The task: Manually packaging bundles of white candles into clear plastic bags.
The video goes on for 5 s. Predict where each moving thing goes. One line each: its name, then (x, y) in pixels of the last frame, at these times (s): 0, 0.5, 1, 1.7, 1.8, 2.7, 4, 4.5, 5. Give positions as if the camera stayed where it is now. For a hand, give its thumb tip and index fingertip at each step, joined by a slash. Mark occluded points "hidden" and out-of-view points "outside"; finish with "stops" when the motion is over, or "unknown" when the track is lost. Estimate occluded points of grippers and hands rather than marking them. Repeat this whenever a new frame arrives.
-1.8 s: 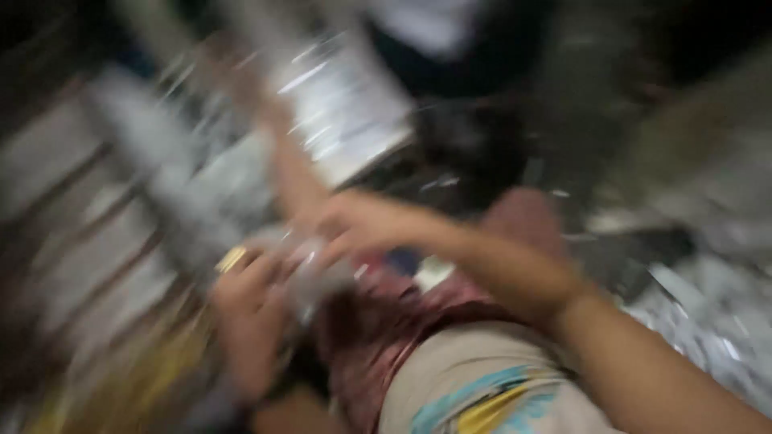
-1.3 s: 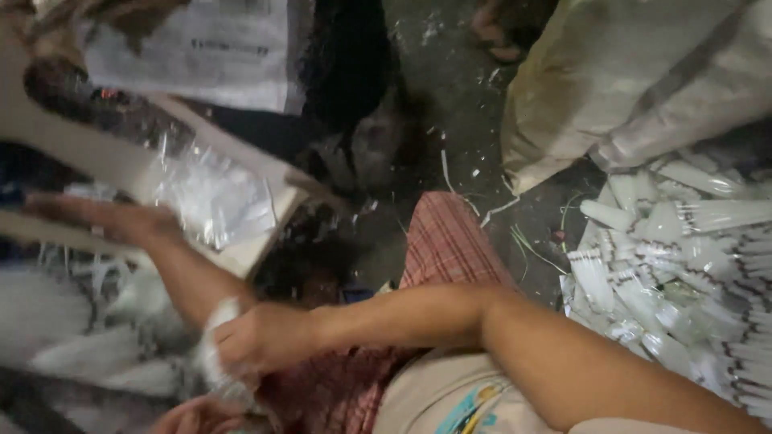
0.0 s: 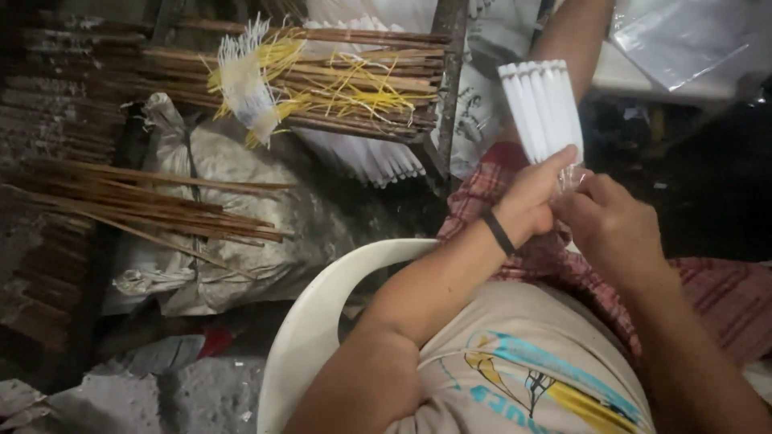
white candle bundle: (543, 115) (551, 97) (569, 68) (548, 110) (552, 106) (589, 125) (547, 203) (513, 185) (556, 174)
clear plastic bag: (548, 127) (551, 106) (569, 68) (546, 112) (550, 109) (582, 130) (545, 202) (510, 184) (548, 173)
thin white tie string: hidden hidden hidden hidden hidden hidden hidden (489, 189) (504, 169)
left hand: (575, 148)/(577, 160) (576, 141)/(573, 162) (520, 143)/(529, 154) (537, 136)/(535, 150) (537, 138)/(536, 151) (581, 139)/(577, 159) (506, 179)/(503, 184) (486, 180)/(478, 192) (507, 186)/(492, 189)
right hand: (565, 218)/(566, 204) (541, 266)/(531, 260) (407, 62)/(387, 62) (396, 25)/(400, 23) (393, 4)/(393, 8) (672, 193)/(675, 186) (507, 167)/(508, 158) (511, 157)/(511, 155) (516, 191)/(512, 194)

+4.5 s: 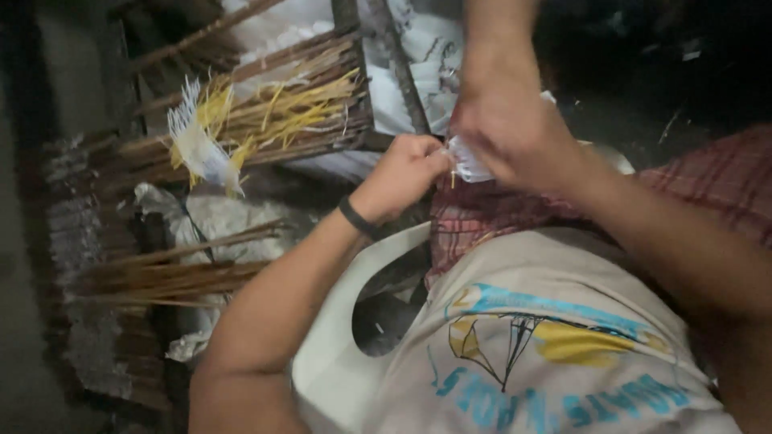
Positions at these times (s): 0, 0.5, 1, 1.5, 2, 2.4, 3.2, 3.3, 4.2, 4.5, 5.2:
white candle bundle: (475, 162) (511, 137) (496, 140) (470, 162) (473, 161) (461, 154) (467, 151) (470, 150) (486, 178) (491, 178) (470, 157)
clear plastic bag: (472, 162) (502, 139) (491, 141) (466, 160) (468, 158) (458, 151) (465, 149) (468, 148) (486, 180) (491, 178) (467, 156)
thin white tie string: (452, 175) (456, 152) (458, 152) (447, 158) (445, 173) (430, 145) (491, 204) (496, 209) hidden hidden hidden
left hand: (450, 162)/(449, 177) (472, 163)/(457, 171) (472, 161)/(465, 169) (444, 163)/(432, 171) (436, 148)/(425, 165) (451, 153)/(442, 169) (431, 142)/(416, 162) (434, 137)/(423, 162) (438, 187)/(444, 165) (449, 190)/(440, 193) (460, 154)/(445, 168)
right hand: (455, 140)/(456, 136) (467, 177)/(469, 177) (461, 180)/(469, 186) (457, 163)/(461, 165) (454, 186)/(458, 153) (451, 165)/(452, 157) (527, 123)/(536, 129) (504, 146)/(509, 146) (414, 146)/(426, 143) (393, 151)/(391, 151) (453, 191)/(462, 122)

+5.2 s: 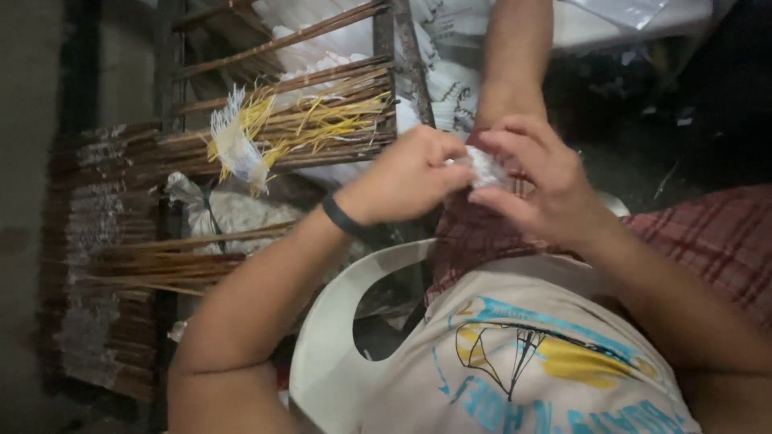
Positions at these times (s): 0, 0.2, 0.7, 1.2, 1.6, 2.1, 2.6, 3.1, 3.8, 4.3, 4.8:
white candle bundle: (486, 170) (488, 168) (466, 171) (481, 175) (458, 190) (483, 188) (465, 186) (494, 162) (508, 189) (501, 161) (519, 200)
clear plastic bag: (484, 169) (486, 167) (458, 176) (470, 186) (450, 195) (479, 191) (460, 188) (484, 172) (505, 188) (493, 163) (516, 200)
thin white tie string: hidden hidden hidden hidden hidden hidden (385, 66) (477, 223) (469, 224) (464, 225) (468, 221)
left hand: (477, 167)/(463, 178) (476, 167)/(474, 178) (383, 209)/(393, 201) (448, 201)/(433, 200) (444, 221)/(435, 219) (445, 232)/(445, 229) (434, 209)/(426, 222) (480, 182)/(481, 193) (451, 191)/(447, 193) (469, 177)/(457, 189) (473, 209)/(462, 214)
right hand: (468, 198)/(483, 137) (469, 207)/(481, 121) (470, 175)/(461, 139) (459, 205)/(441, 187) (432, 189)/(416, 168) (377, 128)/(366, 120) (443, 69)/(449, 71) (498, 213)/(508, 207) (449, 167)/(445, 166) (472, 204)/(464, 203) (431, 172)/(433, 165)

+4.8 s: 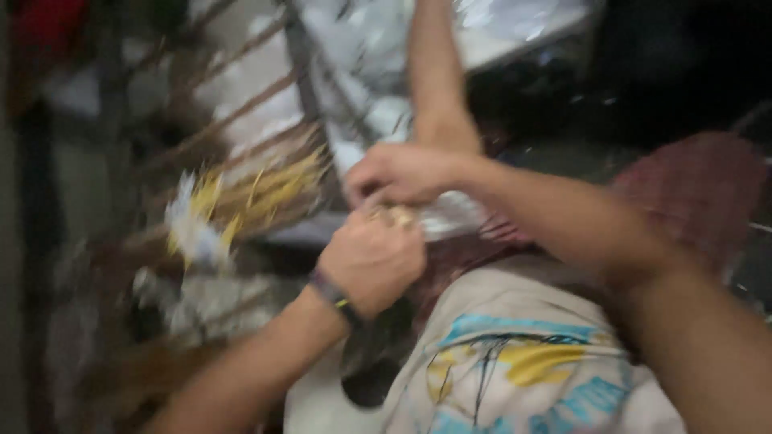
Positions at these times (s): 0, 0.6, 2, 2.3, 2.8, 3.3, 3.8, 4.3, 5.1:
white candle bundle: (446, 216) hidden (460, 205) (440, 204) (439, 207) (437, 206) (416, 198) (426, 197) (437, 203)
clear plastic bag: (444, 216) (382, 237) (457, 205) (439, 202) (439, 207) (437, 206) (413, 195) (421, 192) (437, 203)
thin white tie string: (407, 245) (411, 239) (450, 152) (449, 143) (436, 176) (437, 174) (409, 157) (427, 190) (430, 179)
left hand: (408, 234)/(401, 240) (381, 217)/(384, 218) (442, 207)/(424, 186) (431, 178)/(432, 175) (431, 180)/(434, 179) (423, 174)/(428, 180) (407, 158)/(398, 157) (420, 168)/(393, 122) (435, 173)/(434, 173)
right hand: (357, 212)/(362, 204) (421, 226)/(403, 224) (434, 175)/(434, 175) (444, 175)/(441, 169) (440, 177)/(441, 176) (448, 169)/(444, 180) (434, 196)/(436, 197) (432, 148)/(424, 147) (426, 171)/(427, 177)

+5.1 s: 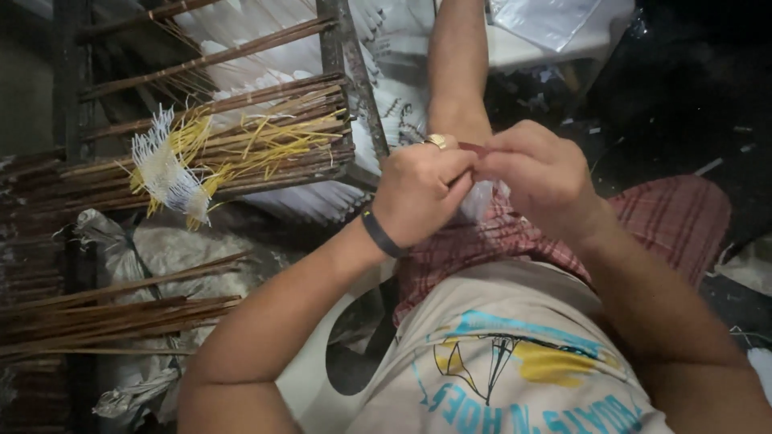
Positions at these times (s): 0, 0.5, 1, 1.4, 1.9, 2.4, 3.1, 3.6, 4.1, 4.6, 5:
white candle bundle: (480, 198) (479, 195) (489, 199) (478, 168) (555, 176) (463, 51) (383, 95) hidden hidden hidden hidden
clear plastic bag: (480, 198) (479, 195) (489, 199) (478, 168) (562, 163) (463, 51) (383, 95) hidden hidden hidden hidden
left hand: (474, 167)/(473, 166) (484, 165)/(483, 162) (465, 167)/(471, 158) (473, 168)/(468, 133) (561, 192)/(545, 155) (465, 37)/(464, 37) (395, 92)/(395, 96) (519, 94)/(518, 85) (559, 140)/(555, 151) (573, 134)/(574, 143) (568, 132)/(570, 147)
right hand: (477, 163)/(473, 169) (487, 168)/(479, 168) (483, 162)/(478, 166) (463, 193)/(491, 141) (561, 150)/(584, 118) (557, 160)/(561, 130) (538, 169)/(538, 155) (568, 158)/(571, 147) (416, 107)/(411, 98) (248, 45)/(252, 54) (248, 53)/(248, 61)

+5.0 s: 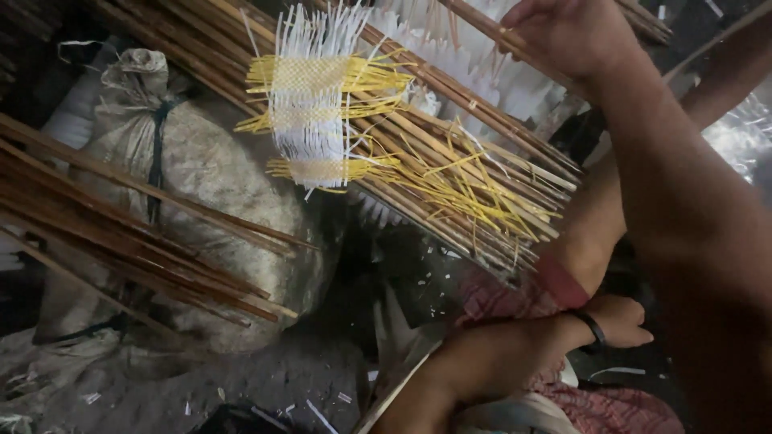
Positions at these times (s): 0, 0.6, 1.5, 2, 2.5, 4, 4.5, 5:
white candle bundle: hidden hidden hidden (546, 83) (703, 247) (701, 391) (698, 395) (725, 433)
clear plastic bag: hidden hidden hidden hidden hidden (680, 201) (717, 157) (759, 349)
left hand: (650, 336)/(630, 339) (646, 332)/(626, 332) (642, 342)/(617, 345) (663, 345)/(644, 331) (698, 228)/outside (658, 202)/(657, 196) (746, 86)/(727, 97) (740, 326)/(736, 333)
right hand: (508, 27)/(496, 32) (527, 21)/(525, 34) (630, 88)/(606, 84) (656, 20)/(635, 16) unknown

